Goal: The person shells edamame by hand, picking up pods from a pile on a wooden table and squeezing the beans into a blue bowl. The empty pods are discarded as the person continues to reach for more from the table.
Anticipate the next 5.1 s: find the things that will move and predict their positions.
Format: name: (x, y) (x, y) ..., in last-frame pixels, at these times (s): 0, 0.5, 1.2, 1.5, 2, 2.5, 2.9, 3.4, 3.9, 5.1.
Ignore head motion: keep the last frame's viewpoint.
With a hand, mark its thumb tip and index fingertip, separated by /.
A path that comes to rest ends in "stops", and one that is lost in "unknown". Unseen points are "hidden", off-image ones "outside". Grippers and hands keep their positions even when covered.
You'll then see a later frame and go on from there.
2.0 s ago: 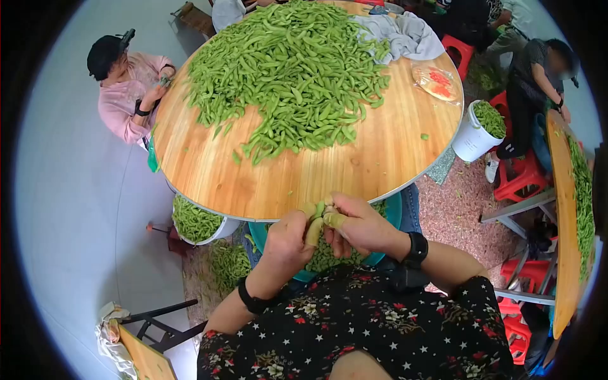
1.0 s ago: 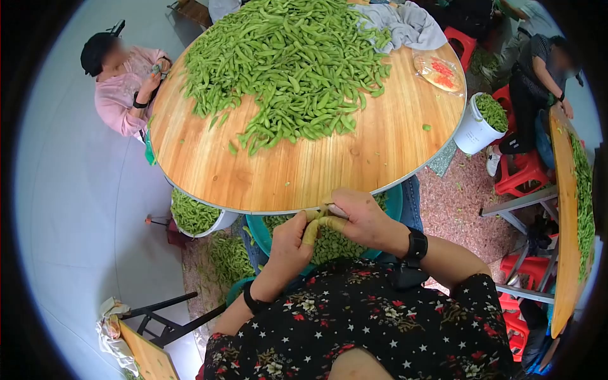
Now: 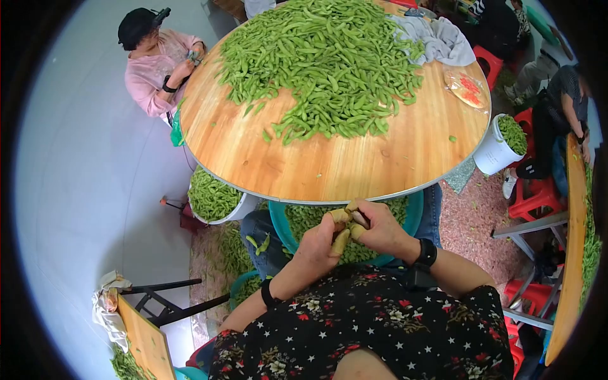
small paring knife: (360, 218) (327, 220) (349, 202) (360, 193) (380, 176) (381, 190) (379, 213) hidden hidden hidden
green edamame pod: (347, 224) (314, 224) hidden hidden hidden hidden hidden hidden hidden hidden
green edamame pod: hidden hidden hidden hidden (343, 138) (367, 159) (363, 192) (355, 204) (352, 215) (354, 226)
left hand: (346, 233)/(343, 218) (311, 235)/(308, 216) (270, 229)/(263, 216) (284, 105)/(288, 95) (330, 149)/(336, 135) (352, 176)/(364, 153) (351, 205)/(360, 188) (356, 218)/(342, 218) (341, 215)/(341, 219) (348, 230)/(353, 218)
right hand: (353, 226)/(351, 218) (319, 233)/(317, 226) (359, 243)/(357, 232) (366, 227)/(359, 224) (376, 174)/(375, 192) (374, 173)/(369, 178) (372, 201)/(366, 206) (361, 208)/(358, 219) (358, 223)/(356, 230) (362, 231)/(364, 225)

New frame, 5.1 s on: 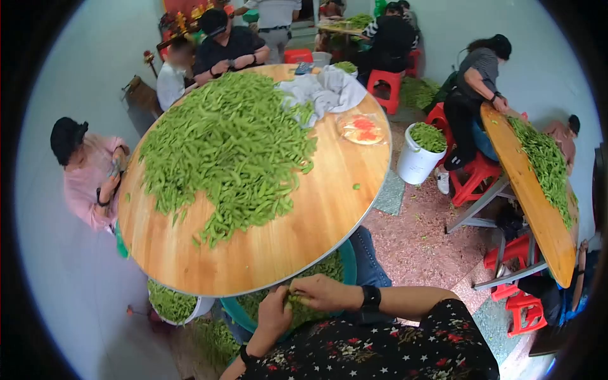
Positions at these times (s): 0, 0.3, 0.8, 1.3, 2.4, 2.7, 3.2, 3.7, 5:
small paring knife: hidden hidden hidden (291, 235) (289, 270) (285, 280) (296, 296) (297, 294) (304, 286)
green edamame pod: (292, 297) (251, 326) hidden hidden hidden hidden hidden hidden hidden
green edamame pod: hidden hidden hidden hidden (275, 266) (274, 281) (282, 294) (287, 294) (289, 299)
left hand: (289, 302)/(289, 290) (247, 333)/(245, 322) (226, 185)/(232, 174) (221, 182)/(219, 175) (271, 278)/(271, 257) (270, 291)/(271, 272) (280, 306)/(278, 296) (284, 302)/(282, 298) (286, 303)/(285, 302)
right hand: (299, 300)/(298, 294) (301, 299)/(293, 295) (291, 263)/(286, 258) (288, 240)/(285, 235) (287, 276)/(287, 279) (282, 283)/(280, 286) (290, 296)/(284, 299) (295, 295)/(290, 296) (299, 296)/(307, 290)

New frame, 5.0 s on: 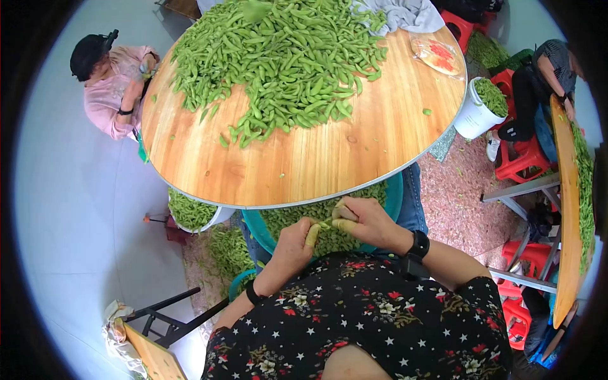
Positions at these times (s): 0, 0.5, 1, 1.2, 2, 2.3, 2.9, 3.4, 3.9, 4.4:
small paring knife: (346, 213) (349, 187) (352, 156) (352, 155) (335, 164) (347, 201) (344, 201) (340, 205) (337, 208) (342, 201)
green edamame pod: (324, 225) (275, 269) hidden hidden hidden hidden hidden hidden hidden hidden
green edamame pod: hidden hidden hidden hidden (317, 153) (328, 192) (331, 190) (325, 207) (319, 208) (317, 210)
left hand: (318, 229)/(318, 227) (278, 264)/(272, 257) (264, 73)/(254, 73) (256, 84)/(250, 79) (302, 172)/(312, 146) (312, 215)/(322, 192) (323, 208)/(327, 194) (316, 204)/(318, 203) (314, 225)/(312, 214) (318, 222)/(314, 216)
right hand: (337, 223)/(348, 218) (334, 228)/(340, 226) (346, 164)/(342, 167) (343, 160)/(336, 164) (330, 169)/(320, 162) (338, 199)/(323, 195) (335, 201)/(328, 202) (333, 213)/(324, 213) (326, 218)/(327, 207) (328, 214)/(336, 206)

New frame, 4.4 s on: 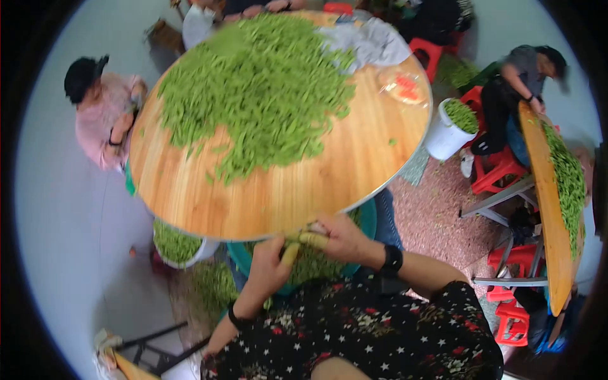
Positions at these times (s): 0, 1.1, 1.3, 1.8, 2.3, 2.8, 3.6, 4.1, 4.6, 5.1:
small paring knife: (317, 228) (319, 235) (324, 228) (325, 225) (320, 233) (310, 249) (298, 185) (300, 195) (295, 204) (302, 220)
green edamame pod: hidden hidden hidden hidden hidden hidden (238, 151) (276, 181) (276, 196) (282, 208)
left hand: (297, 249)/(294, 243) (296, 250)/(296, 246) (303, 250)/(304, 245) (303, 250)/(305, 237) (296, 254)/(298, 246) (221, 221)/(221, 211) (254, 148)/(252, 142) (255, 196)/(265, 179) (267, 208)/(273, 186) (275, 214)/(283, 197)
right hand: (306, 240)/(312, 233) (310, 246)/(307, 238) (309, 241)/(308, 238) (310, 236)/(313, 237) (303, 248)/(304, 237) (307, 257)/(301, 255) (293, 191)/(291, 199) (287, 189)/(280, 196) (288, 203)/(282, 201) (292, 206)/(283, 211)

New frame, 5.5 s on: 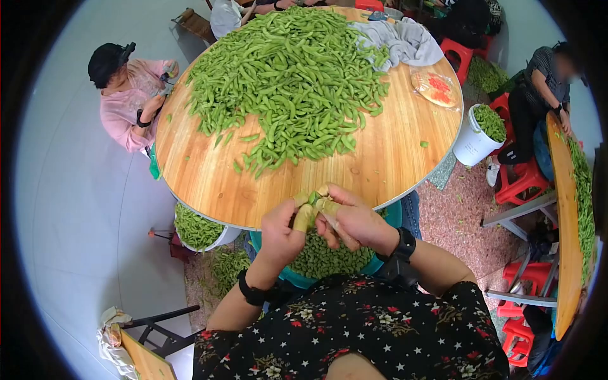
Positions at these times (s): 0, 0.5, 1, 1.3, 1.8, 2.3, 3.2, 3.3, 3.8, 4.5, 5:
small paring knife: (329, 215) (322, 202) (340, 187) (348, 191) (353, 205) (332, 177) (337, 178) (342, 171) (343, 175) (328, 183) (333, 186)
green edamame pod: (313, 199) (315, 201) (317, 206) (317, 201) (309, 192) (312, 189) (311, 184) (314, 184) (314, 192) (315, 184) hidden
left hand: (308, 208)/(309, 199) (304, 214)/(308, 206) (306, 208)/(313, 203) (303, 205)/(309, 198) (299, 200)/(305, 189) (314, 198)/(309, 190) (305, 191)/(303, 177) (301, 191)/(299, 178) (310, 198)/(317, 190) (308, 194)/(315, 188) (284, 191)/(287, 177)
right hand: (322, 204)/(312, 207) (319, 211)/(323, 197) (328, 201)/(329, 195) (333, 200)/(336, 197) (335, 198)/(332, 206) (322, 190)/(330, 190) (321, 179)/(324, 178) (325, 175)/(328, 175) (321, 186)/(325, 179) (320, 192)/(328, 183) (337, 245)/(333, 239)

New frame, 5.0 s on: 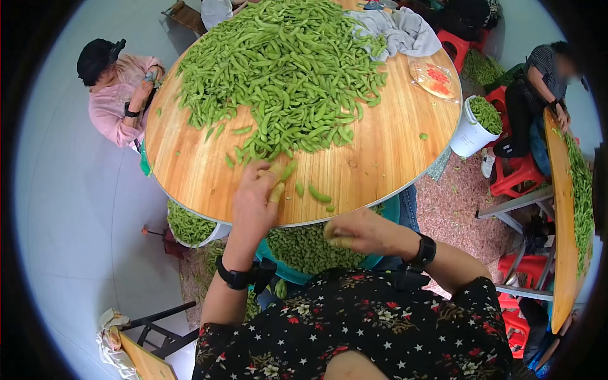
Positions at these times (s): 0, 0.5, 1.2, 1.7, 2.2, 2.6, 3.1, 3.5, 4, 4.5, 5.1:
small paring knife: (331, 181) (336, 185) (326, 193) (328, 207) (328, 194) (322, 180) (331, 178) (337, 200) hidden hidden (342, 265)
green edamame pod: (288, 170) (293, 166) (311, 177) (312, 193) (310, 191) (310, 188) (309, 183) (317, 208) (253, 210) hidden hidden
short green edamame pod: (299, 189) (299, 189) (299, 189) (299, 189) (299, 189) (299, 189) (299, 189) (299, 189) (299, 189) (299, 189) (284, 192)
left hand: (279, 187)/(282, 172) (289, 176)/(287, 164) (299, 192)/(305, 171) (305, 207)/(303, 191) (298, 201)/(302, 194) (303, 202)/(302, 194) (303, 200)/(300, 192) (314, 220)/(317, 212) (254, 220)/(256, 212) (275, 218)/(271, 206) (278, 199)/(278, 190)
right hand: (336, 243)/(332, 236) (329, 185)/(332, 185) (320, 195)/(313, 192) (322, 199)/(316, 201) (316, 203)/(322, 192) (312, 194)/(318, 177) (322, 185)/(327, 174) (323, 213)/(326, 208) (431, 356)/(392, 370) outside (341, 277)/(340, 270)

